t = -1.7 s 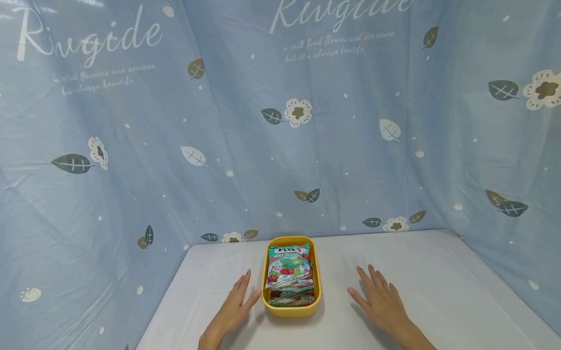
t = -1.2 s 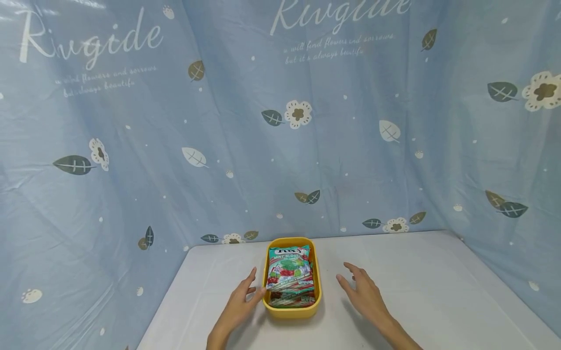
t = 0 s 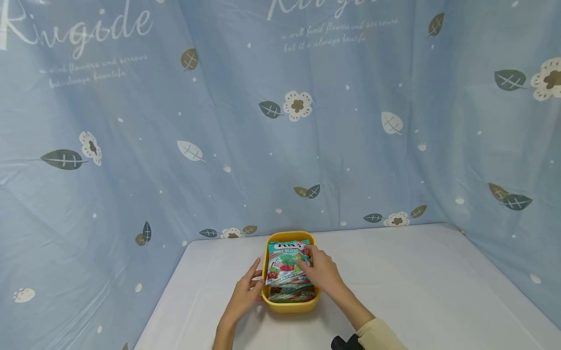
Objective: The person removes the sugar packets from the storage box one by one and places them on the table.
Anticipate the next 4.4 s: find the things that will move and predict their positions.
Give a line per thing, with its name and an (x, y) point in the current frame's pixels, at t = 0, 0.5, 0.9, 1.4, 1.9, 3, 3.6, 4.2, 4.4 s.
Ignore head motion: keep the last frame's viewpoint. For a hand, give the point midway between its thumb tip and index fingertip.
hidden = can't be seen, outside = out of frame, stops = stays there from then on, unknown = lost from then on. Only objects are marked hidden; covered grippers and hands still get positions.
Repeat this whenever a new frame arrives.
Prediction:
teal mint candy packet: (288, 263) (289, 262) (288, 263) (288, 263) (287, 261) (295, 256) (312, 250) (330, 245) (335, 244)
right hand: (300, 256) (301, 253) (298, 252) (297, 254) (297, 251) (310, 242) (324, 237) (345, 234) (349, 235)

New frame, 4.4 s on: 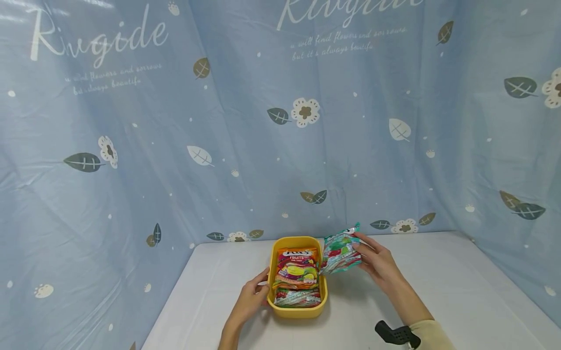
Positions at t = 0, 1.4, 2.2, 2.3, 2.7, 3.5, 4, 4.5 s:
teal mint candy packet: (342, 250) (345, 262) (347, 267) stops
right hand: (356, 241) (357, 254) (358, 267) stops

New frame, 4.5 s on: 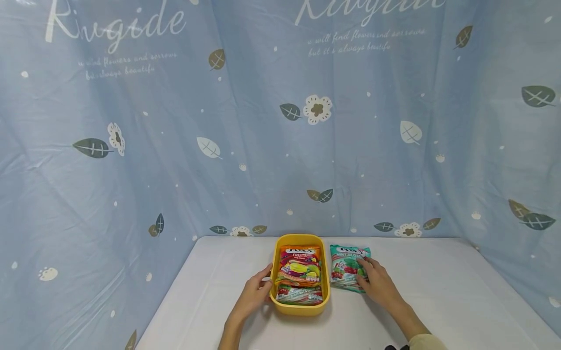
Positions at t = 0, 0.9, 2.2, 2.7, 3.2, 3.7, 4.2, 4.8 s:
right hand: (358, 270) (344, 272) (321, 269) (311, 268) (301, 268) (299, 270) (298, 270) (301, 262)

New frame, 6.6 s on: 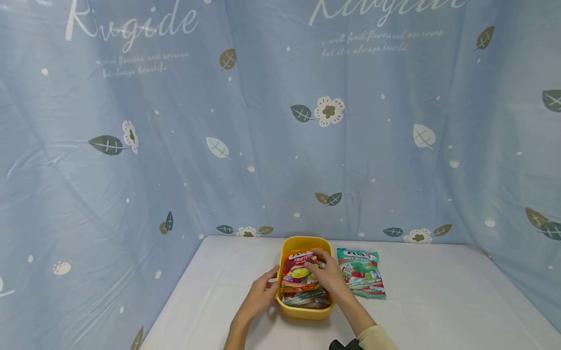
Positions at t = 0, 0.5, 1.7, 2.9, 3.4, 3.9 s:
orange and red fruit candy packet: (302, 269) (302, 270) (302, 270) (302, 270) (307, 268) (318, 266)
right hand: (308, 259) (309, 260) (308, 259) (309, 257) (316, 255) (326, 253)

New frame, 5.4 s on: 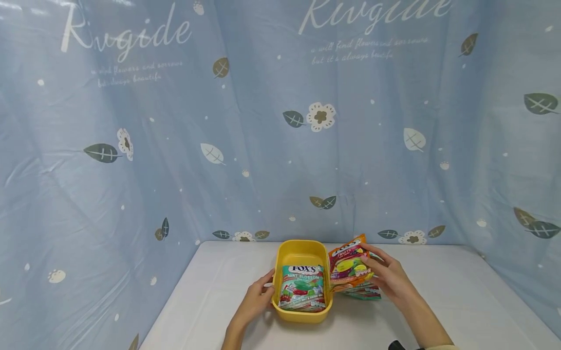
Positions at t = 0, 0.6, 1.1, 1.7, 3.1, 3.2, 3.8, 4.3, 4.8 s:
orange and red fruit candy packet: (351, 263) (367, 267) (376, 266) (387, 266) (395, 270) (395, 271) (401, 281) stops
right hand: (362, 251) (381, 253) (391, 253) (403, 253) (409, 259) (409, 260) (408, 273) (402, 278) (403, 282)

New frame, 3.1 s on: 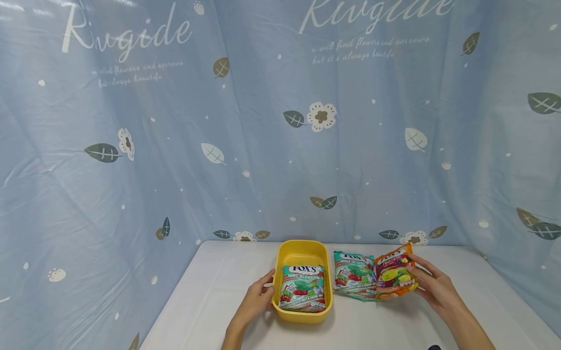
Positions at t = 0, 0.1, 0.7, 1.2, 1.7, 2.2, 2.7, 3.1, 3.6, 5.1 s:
orange and red fruit candy packet: (395, 271) (396, 272) (402, 282) stops
right hand: (410, 260) (410, 260) (409, 274) (403, 279) (405, 283) (405, 284) (403, 285) (382, 278) (359, 275) (302, 281)

